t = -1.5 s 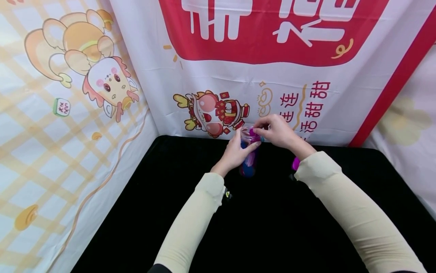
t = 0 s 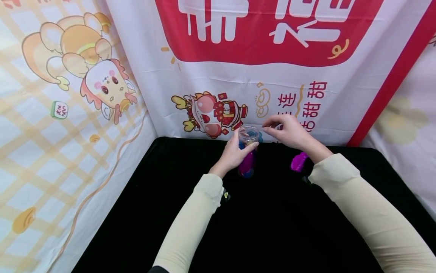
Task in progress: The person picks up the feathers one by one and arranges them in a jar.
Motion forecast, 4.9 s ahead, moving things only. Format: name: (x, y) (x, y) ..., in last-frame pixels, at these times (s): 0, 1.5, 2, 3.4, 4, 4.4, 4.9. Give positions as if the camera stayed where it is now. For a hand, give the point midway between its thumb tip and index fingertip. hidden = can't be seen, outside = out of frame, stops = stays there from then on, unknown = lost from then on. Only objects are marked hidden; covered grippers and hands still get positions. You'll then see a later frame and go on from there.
purple feather: (298, 162) (298, 162) (298, 162) (295, 164) (293, 163) (288, 159) (286, 153)
right hand: (259, 128) (290, 138) (302, 142) (296, 154) (293, 151) (292, 146) (290, 140)

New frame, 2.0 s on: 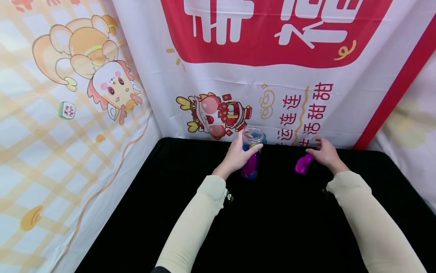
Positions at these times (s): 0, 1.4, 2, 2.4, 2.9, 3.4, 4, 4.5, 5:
purple feather: (303, 164) (300, 166) (298, 166) (294, 161) (291, 156) (288, 150) (285, 141) (281, 126) (274, 118)
right hand: (307, 143) (300, 156) (298, 152) (296, 148) (294, 141) (291, 135) (288, 124) (285, 109) (278, 100)

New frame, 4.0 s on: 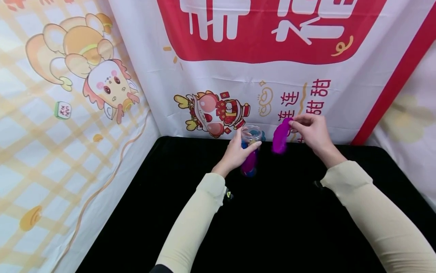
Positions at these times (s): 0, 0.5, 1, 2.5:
purple feather: (281, 136) (276, 122) (267, 113) (251, 139)
right hand: (286, 121) (283, 106) (275, 97) (252, 125)

